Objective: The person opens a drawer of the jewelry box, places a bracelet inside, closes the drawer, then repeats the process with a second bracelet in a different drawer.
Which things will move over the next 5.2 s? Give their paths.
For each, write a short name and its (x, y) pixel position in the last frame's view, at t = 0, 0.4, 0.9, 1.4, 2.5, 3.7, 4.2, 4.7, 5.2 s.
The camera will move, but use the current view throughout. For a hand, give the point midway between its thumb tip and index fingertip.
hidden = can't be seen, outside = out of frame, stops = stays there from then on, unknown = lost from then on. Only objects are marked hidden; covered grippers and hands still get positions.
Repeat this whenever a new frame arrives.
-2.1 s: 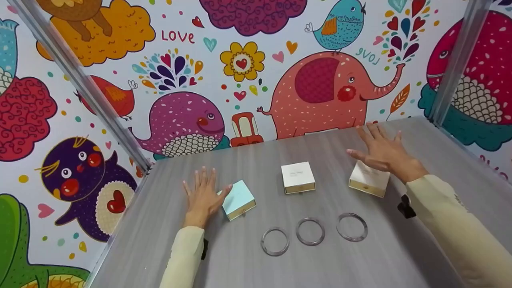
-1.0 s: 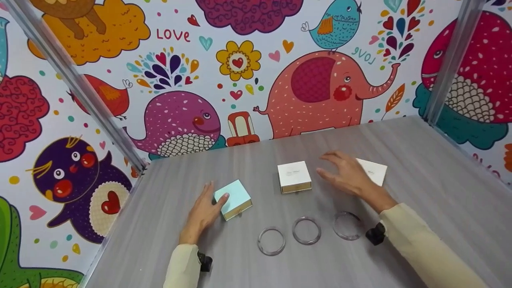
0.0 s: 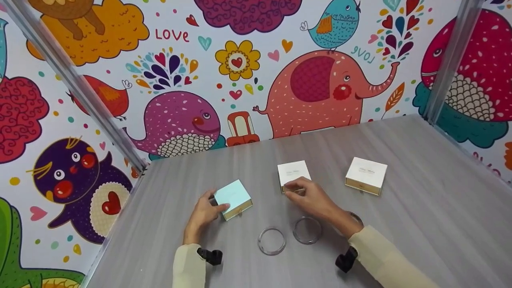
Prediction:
right hand: (284, 195) (272, 205) (254, 207) (246, 208) (241, 214) (240, 216) stops

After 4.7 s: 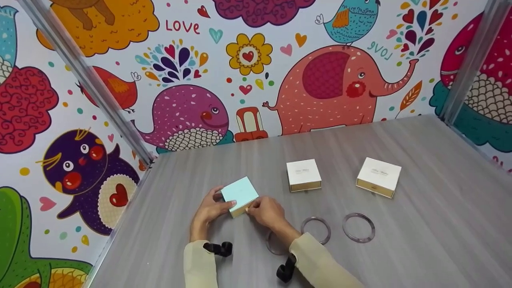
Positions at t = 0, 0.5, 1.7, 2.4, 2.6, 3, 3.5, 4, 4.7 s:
right hand: (250, 216) (250, 216) (251, 219) (252, 222) (253, 222) (254, 224) (256, 227) stops

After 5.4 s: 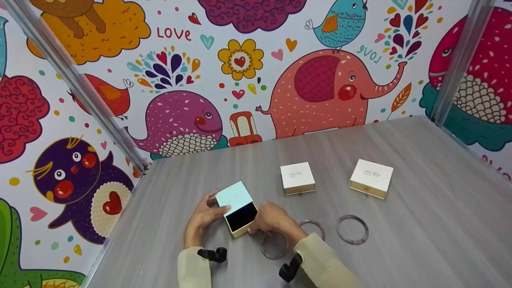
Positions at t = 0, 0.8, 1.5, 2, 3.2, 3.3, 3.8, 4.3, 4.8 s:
right hand: (256, 235) (258, 237) (258, 238) (257, 239) (259, 238) (261, 236) (270, 236) (275, 237) (276, 236)

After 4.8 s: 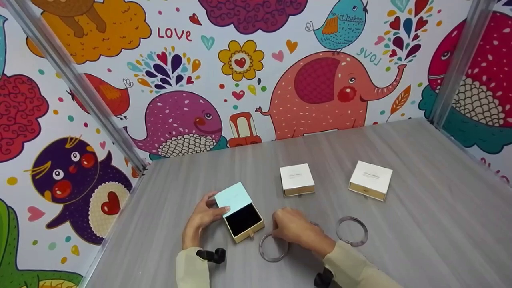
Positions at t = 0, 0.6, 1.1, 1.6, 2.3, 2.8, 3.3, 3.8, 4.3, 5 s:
translucent purple bangle bracelet: (274, 247) (273, 244) (271, 240) (261, 234) (251, 227) (244, 223) (243, 222) stops
right hand: (275, 238) (274, 234) (274, 230) (268, 227) (263, 222) (257, 221) (256, 218) (254, 217) (254, 216) (250, 213)

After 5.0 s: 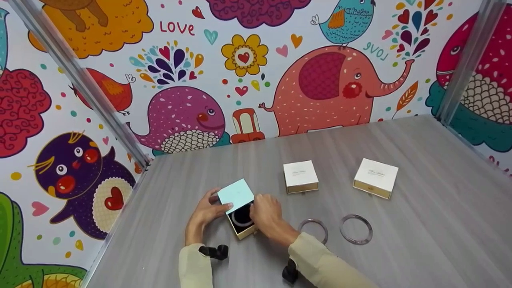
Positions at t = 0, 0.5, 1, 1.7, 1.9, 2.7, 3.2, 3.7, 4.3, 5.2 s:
right hand: (253, 210) (254, 210) (253, 211) (252, 212) (253, 214) (262, 223) (257, 231) (255, 236) (254, 240) (253, 239)

